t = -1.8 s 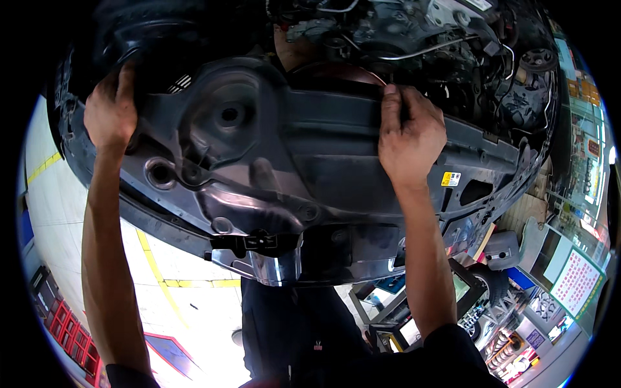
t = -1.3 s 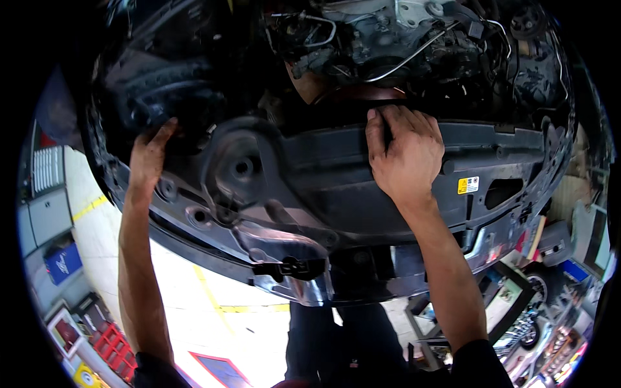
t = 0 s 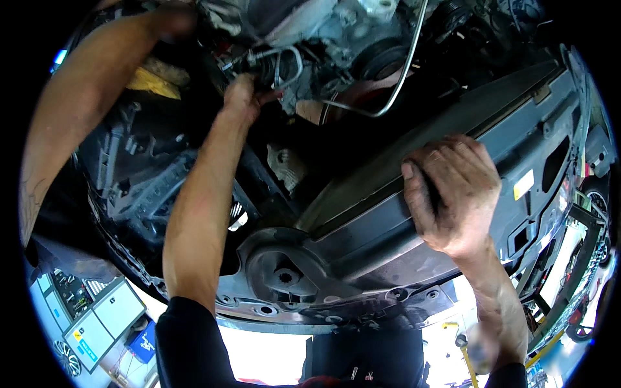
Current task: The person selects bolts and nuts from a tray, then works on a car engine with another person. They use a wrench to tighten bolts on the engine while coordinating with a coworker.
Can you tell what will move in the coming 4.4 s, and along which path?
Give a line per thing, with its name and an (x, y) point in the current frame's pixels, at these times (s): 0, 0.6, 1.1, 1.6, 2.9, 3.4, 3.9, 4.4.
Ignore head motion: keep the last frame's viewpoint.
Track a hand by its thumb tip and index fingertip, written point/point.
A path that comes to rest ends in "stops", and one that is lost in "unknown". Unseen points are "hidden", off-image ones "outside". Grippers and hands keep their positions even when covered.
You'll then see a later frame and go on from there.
left hand: (254, 72)/(264, 67) (282, 141)/(280, 132) (280, 135)/(282, 127) (202, 14)/(193, 11) outside outside (215, 16)/(212, 19) (210, 16)/(216, 26)
right hand: (412, 169)/(416, 162) (421, 168)/(420, 158) (422, 169)/(424, 157) (416, 174)/(418, 165) (425, 178)/(424, 170) (427, 179)/(428, 173) (423, 176)/(423, 171) (425, 182)/(428, 173)

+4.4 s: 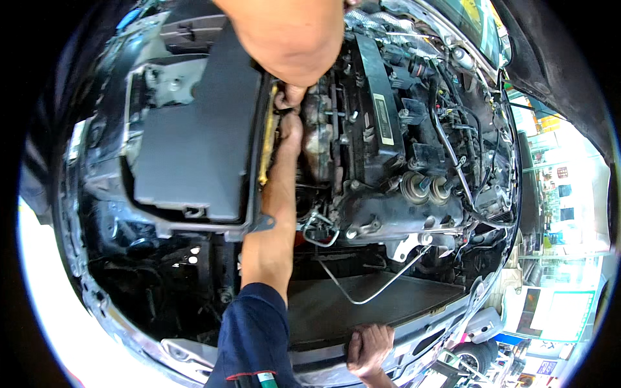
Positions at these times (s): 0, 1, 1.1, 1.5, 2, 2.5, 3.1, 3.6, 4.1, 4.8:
left hand: (303, 102)/(293, 107) (320, 88)/(304, 81) (320, 88)/(305, 81) (317, 88)/(309, 90) (309, 131)/(299, 133) (229, 299)/(218, 292) (210, 310)/(203, 307) (211, 310)/(204, 306) (213, 310)/(206, 305) (220, 310)/(212, 304)
right hand: (357, 335)/(360, 331) (358, 340)/(360, 333) (357, 339)/(359, 333) (355, 337)/(359, 334) (356, 331)/(358, 329) (348, 325)/(352, 322) (347, 320)/(350, 318) (350, 319)/(352, 318) (350, 320)/(353, 319) (353, 319)/(356, 314)

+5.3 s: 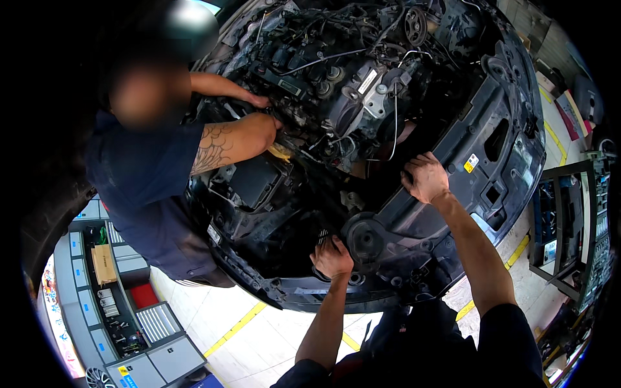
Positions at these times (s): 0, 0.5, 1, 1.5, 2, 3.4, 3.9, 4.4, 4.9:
left hand: (334, 236)/(334, 239) (333, 236)/(334, 239) (334, 236)/(333, 239) (334, 235)/(332, 237) (333, 235)/(333, 238) (333, 234)/(333, 238) (323, 234)/(320, 238) (238, 368)/(236, 365) (268, 371)/(268, 369)
right hand: (404, 174)/(411, 174) (404, 174)/(410, 174) (404, 174)/(410, 174) (403, 174)/(411, 175) (403, 174)/(411, 174) (404, 172)/(409, 170) (395, 168)/(401, 167) stops

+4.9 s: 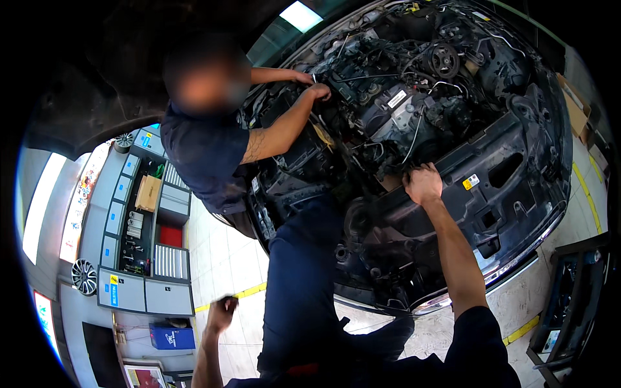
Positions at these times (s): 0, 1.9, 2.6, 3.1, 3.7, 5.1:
chrome ratchet wrench with socket: hidden (284, 103) (326, 93) (335, 104) (333, 105) (279, 99)
left hand: (234, 301)/(236, 302) (291, 59)/(295, 58) (364, 96)/(378, 89) (365, 98)/(379, 92) (363, 101)/(378, 94) (283, 93)/(288, 99)
right hand: (405, 177)/(413, 179) (495, 289)/(493, 311) (478, 290)/(476, 311) (475, 287)/(476, 310) (473, 287)/(475, 309) (431, 175)/(432, 174)

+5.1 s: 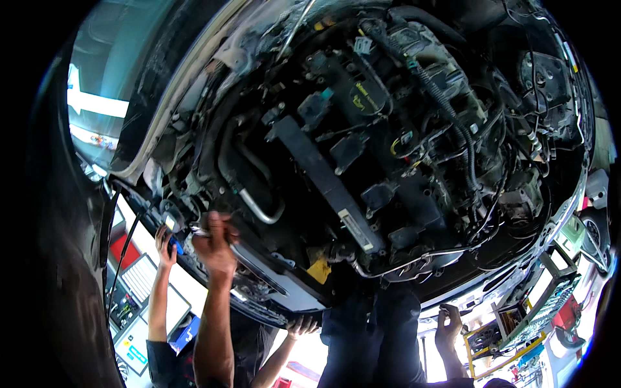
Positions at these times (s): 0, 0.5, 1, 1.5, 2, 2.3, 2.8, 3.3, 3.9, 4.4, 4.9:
chrome ratchet wrench with socket: (215, 236) (247, 223) (250, 220) (250, 216) (253, 212) (254, 212) (264, 220) (294, 212) (317, 205) (313, 203) (323, 214)
left hand: (212, 214)/(227, 217) (220, 199)/(227, 200) (229, 200)/(234, 203) (227, 198)/(228, 205) (233, 198)/(235, 204) (238, 194)/(238, 203) (260, 183)/(251, 193) (312, 169)/(302, 154) (291, 126)/(314, 137) (287, 136)/(308, 133) (299, 126)/(324, 128)
right hand: (442, 313)/(443, 306) (427, 265)/(428, 258) (422, 265)/(427, 261) (411, 267)/(417, 260) (425, 267)/(430, 262) (381, 310)/(385, 299) (287, 236)/(293, 212) (338, 213)/(333, 202) (328, 222)/(325, 209) (318, 215)/(318, 216) (324, 229)/(323, 228)

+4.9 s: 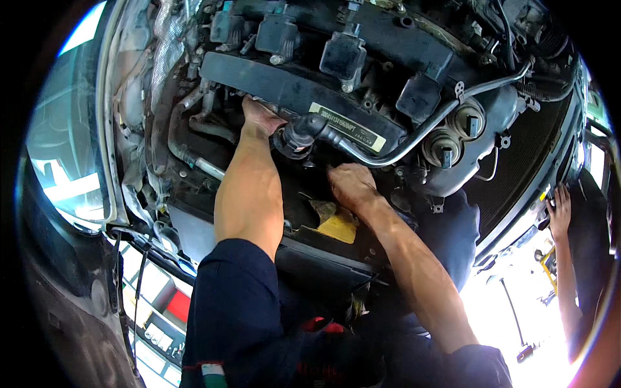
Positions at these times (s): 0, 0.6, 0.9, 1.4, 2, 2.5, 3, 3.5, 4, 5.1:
chrome ratchet wrench with socket: (327, 168) (319, 157) (313, 160) (310, 166) (333, 182) (336, 181) (328, 158) (317, 160) (323, 163) (312, 157)
left hand: (252, 91)/(282, 80) (279, 86)/(297, 82) (269, 98)/(286, 92) (276, 95)/(288, 89) (266, 142)/(276, 128) (274, 143)/(275, 142) (281, 354)/(282, 359) (277, 88)/(294, 91) (244, 97)/(278, 83) (248, 92)/(269, 81)
right hand: (336, 185)/(336, 186) (325, 169)/(327, 168) (319, 175)/(319, 175) (321, 177)/(317, 176) (342, 189)/(339, 189) (350, 189)/(350, 185) (346, 169)/(340, 156) (336, 175)/(336, 169) (337, 179)/(334, 171) (323, 171)/(322, 163)

